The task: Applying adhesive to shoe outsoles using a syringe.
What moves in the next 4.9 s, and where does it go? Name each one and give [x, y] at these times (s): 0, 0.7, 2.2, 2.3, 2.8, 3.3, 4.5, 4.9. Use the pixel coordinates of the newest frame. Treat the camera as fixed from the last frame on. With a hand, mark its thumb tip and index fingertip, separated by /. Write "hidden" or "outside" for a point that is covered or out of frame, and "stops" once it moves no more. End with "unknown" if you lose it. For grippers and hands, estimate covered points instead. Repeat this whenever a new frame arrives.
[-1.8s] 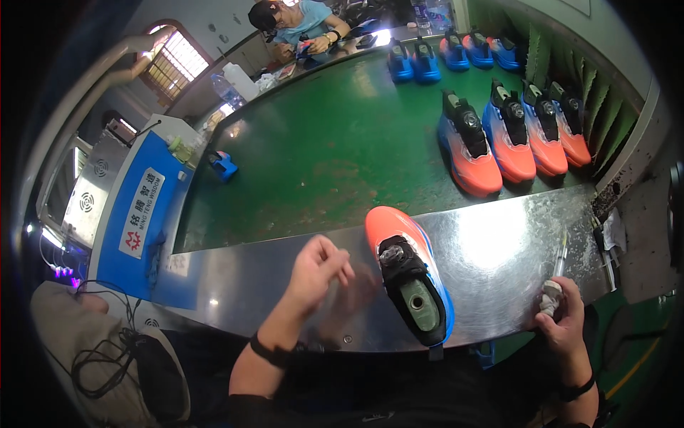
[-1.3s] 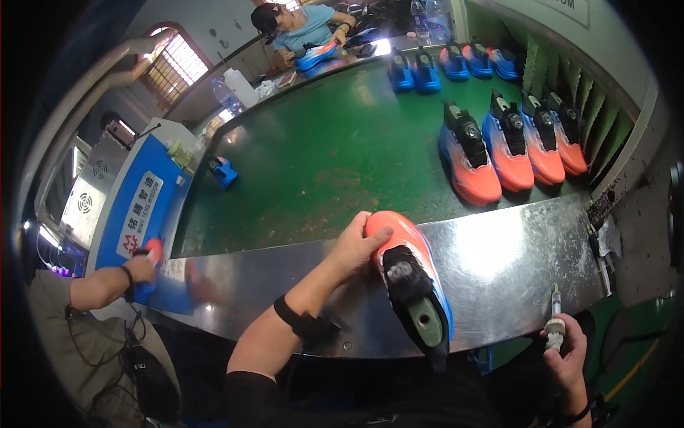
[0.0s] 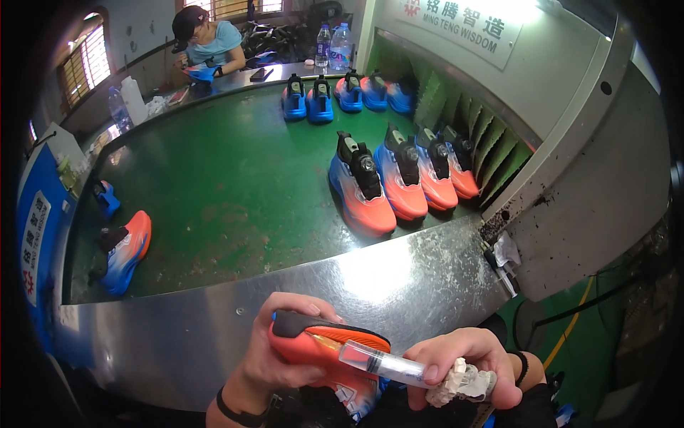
glue syringe with wrapped plunger: [401, 369] [412, 357] [420, 380] [418, 378] [410, 373] [390, 367] [424, 411] [463, 406]
orange and blue sneaker: [331, 362] [324, 351] [318, 333] [316, 335] [305, 343] [267, 348] [309, 359] [324, 357]
left hand: [324, 376]/[312, 310] [309, 349]/[294, 291] [264, 269]/[281, 281] [260, 271]/[276, 284] [224, 292]/[247, 306] [192, 356]/[200, 341] outside/[350, 395] [382, 401]/[393, 371]
right hand: [529, 394]/[421, 377] [517, 381]/[427, 367] [479, 405]/[431, 386] [475, 405]/[427, 386] [460, 415]/[419, 382] [417, 417]/[398, 380] outside/[439, 426] outside/[476, 421]

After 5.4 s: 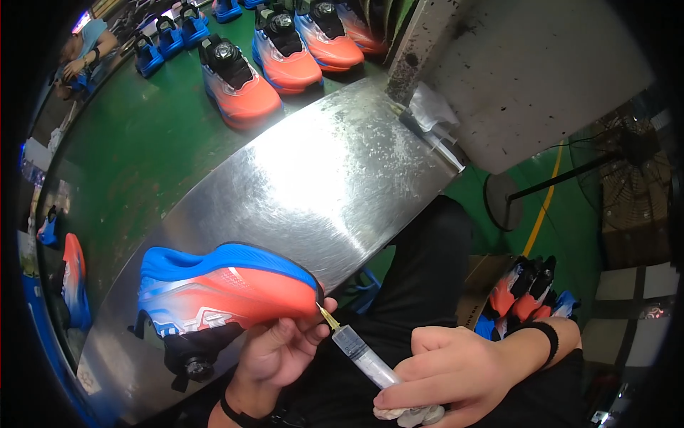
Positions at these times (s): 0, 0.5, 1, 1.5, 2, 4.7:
glue syringe with wrapped plunger: [372, 366] [353, 362] [349, 356] [382, 307] [369, 230] [380, 187]
orange and blue sneaker: [224, 300] [211, 286] [208, 282] [201, 304] [160, 229] [192, 105]
orange and blue sneaker: [73, 281] [73, 281] [73, 281] [73, 281] [73, 281] [170, 287]
left hand: [282, 321]/[298, 278] [262, 318]/[294, 288] [252, 315]/[301, 294] [245, 352]/[287, 317] [167, 315]/[180, 277] [171, 363]/[185, 375]
right hand: outside/[385, 410] [367, 403]/[350, 387] [365, 391]/[354, 381] [387, 367]/[383, 341] [375, 302]/[369, 248] [409, 241]/[383, 186]

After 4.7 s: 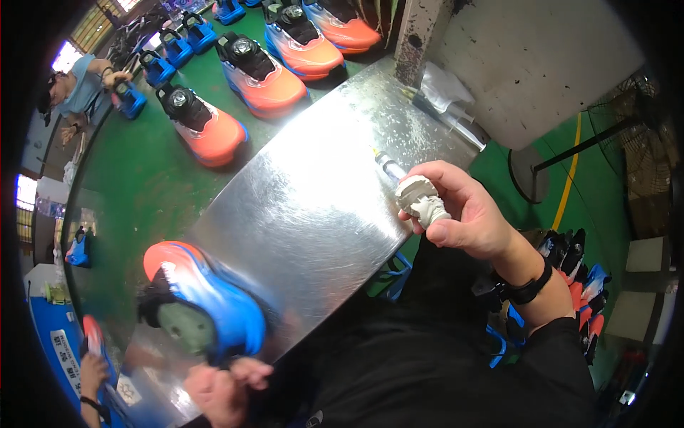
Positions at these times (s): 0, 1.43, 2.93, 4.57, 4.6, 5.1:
glue syringe with wrapped plunger: [400, 180] [326, 289] [213, 353] [338, 316] [334, 315] [300, 313]
orange and blue sneaker: [203, 300] [222, 312] [201, 335] [224, 323] stops
left hand: [210, 370]/[224, 380] [164, 304]/[166, 250] [180, 349]/[157, 279] [159, 325]/[167, 298] [161, 330]/[168, 303] [188, 385]/[188, 361]
right hand: [433, 234]/[403, 178] [493, 391]/[361, 287] outside/[247, 361] [411, 369]/[354, 327] [407, 368]/[351, 326] [351, 375]/[314, 333]

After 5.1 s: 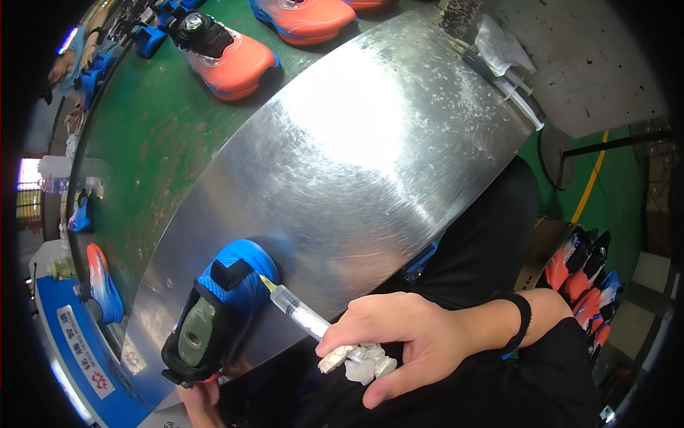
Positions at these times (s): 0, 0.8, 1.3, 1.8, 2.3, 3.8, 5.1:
glue syringe with wrapped plunger: [308, 319] [304, 374] [383, 417] [448, 399] [446, 394] [433, 350] [504, 124]
orange and blue sneaker: [221, 310] [239, 313] [239, 310] [258, 296] [266, 291] [260, 249] [209, 55]
left hand: [186, 369]/[186, 342] [267, 396]/[276, 341] [297, 388]/[307, 326] [332, 344]/[345, 278] [333, 323]/[348, 263] [311, 293]/[358, 264] unknown
right hand: [365, 397]/[325, 347] outside/[315, 397] outside outside outside [435, 392]/[433, 382] [512, 165]/[512, 154]

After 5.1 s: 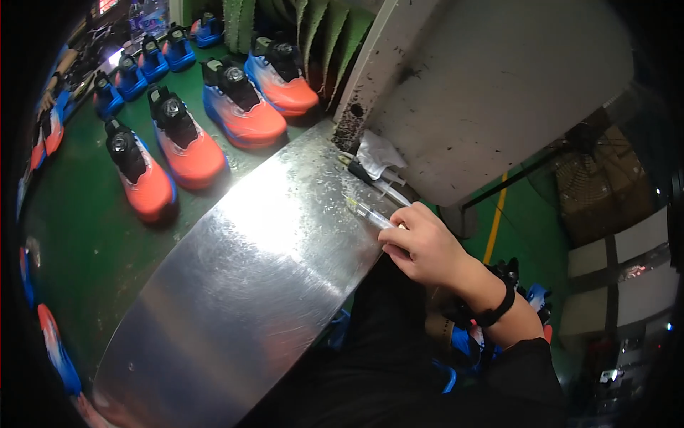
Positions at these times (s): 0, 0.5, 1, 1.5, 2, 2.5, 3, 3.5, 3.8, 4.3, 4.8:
glue syringe with wrapped plunger: [378, 220] [384, 230] [375, 248] [356, 263] [357, 260] [344, 283] [316, 372] outside outside outside [237, 427]
orange and blue sneaker: [59, 348] [71, 363] [81, 373] [179, 358] [162, 348] [172, 370] [193, 385] [193, 416] [198, 421] [191, 417] [186, 405]
right hand: [390, 250]/[388, 242] [398, 259]/[396, 251] [388, 282]/[375, 265] [371, 315]/[353, 272] [370, 314]/[351, 274] [365, 333]/[343, 291] outside/[335, 383] unknown

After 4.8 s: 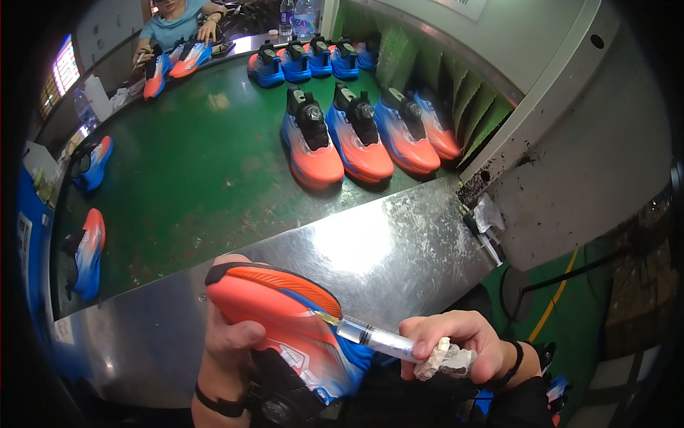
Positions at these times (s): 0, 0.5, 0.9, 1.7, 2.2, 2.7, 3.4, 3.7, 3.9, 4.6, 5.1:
glue syringe with wrapped plunger: [389, 343] [389, 359] [397, 369] [394, 359] [364, 353] [361, 364] [433, 412] [454, 404] [459, 398] [434, 389] [422, 392]
orange and blue sneaker: [294, 334] [287, 328] [284, 322] [247, 344] [238, 340] [282, 344] [300, 337] [304, 338] [309, 338] [321, 322] [318, 311]
left hand: [261, 333]/[256, 266] [237, 295]/[258, 257] [228, 277]/[247, 248] [182, 308]/[200, 299] [184, 377]/[188, 353] [274, 420]/[279, 380] [324, 408]/[345, 373] [352, 390]/[365, 353] [361, 377]/[370, 342] [373, 348]/[387, 329] [363, 347]/[387, 335]
right hand: [496, 378]/[406, 354] [466, 396]/[400, 369] [462, 401]/[406, 376] [436, 400]/[404, 369] [390, 405]/[370, 370] [391, 419]/[366, 382] outside outside/[468, 426] outside/[473, 420] outside/[436, 412] [420, 421]/[423, 410]

